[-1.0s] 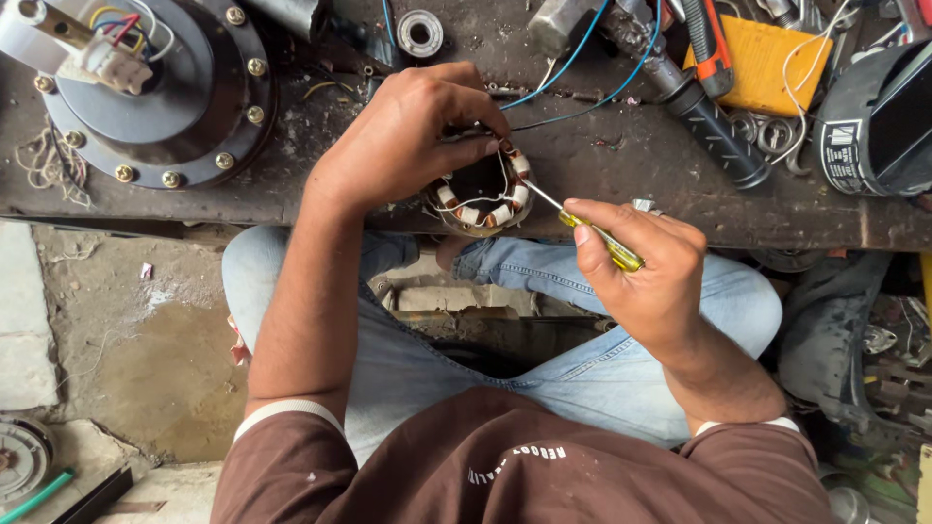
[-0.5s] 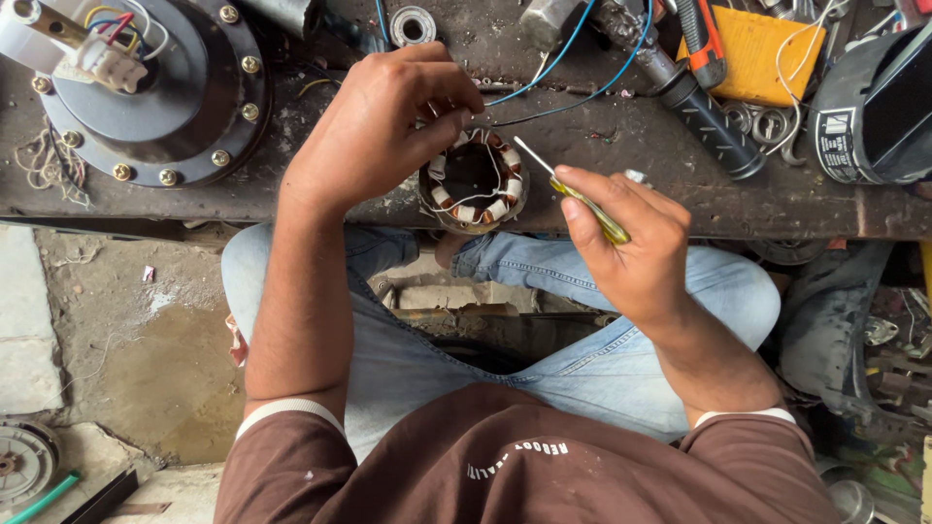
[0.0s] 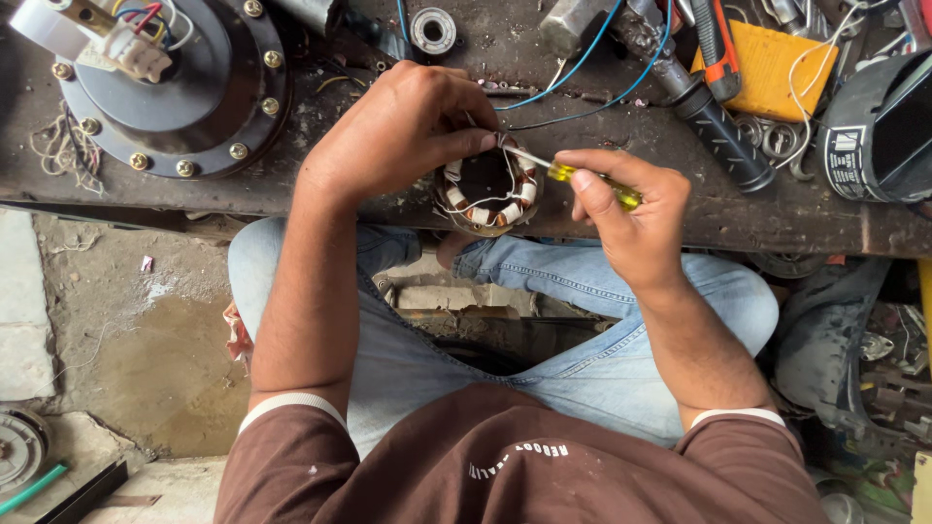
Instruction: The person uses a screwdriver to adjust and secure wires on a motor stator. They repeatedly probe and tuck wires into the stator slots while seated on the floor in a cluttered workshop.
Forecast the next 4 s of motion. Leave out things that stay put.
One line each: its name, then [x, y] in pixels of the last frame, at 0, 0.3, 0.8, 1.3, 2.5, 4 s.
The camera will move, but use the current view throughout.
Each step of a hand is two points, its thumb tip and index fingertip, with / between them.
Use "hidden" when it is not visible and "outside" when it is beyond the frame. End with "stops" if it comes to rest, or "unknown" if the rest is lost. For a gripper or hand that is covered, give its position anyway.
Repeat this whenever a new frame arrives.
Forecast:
yellow-handled screwdriver: [575, 176] [573, 172] [548, 145] [525, 143] [532, 125] [540, 139]
left hand: [487, 145]/[490, 123] [487, 142]/[489, 122] [500, 131]/[498, 113] [500, 134]/[495, 120] [510, 129]/[509, 113] [514, 145]/[524, 122]
right hand: [579, 174]/[567, 157] [571, 170]/[562, 153] [533, 151]/[536, 124] [511, 148]/[534, 138] [523, 134]/[552, 132] [521, 142]/[557, 156]

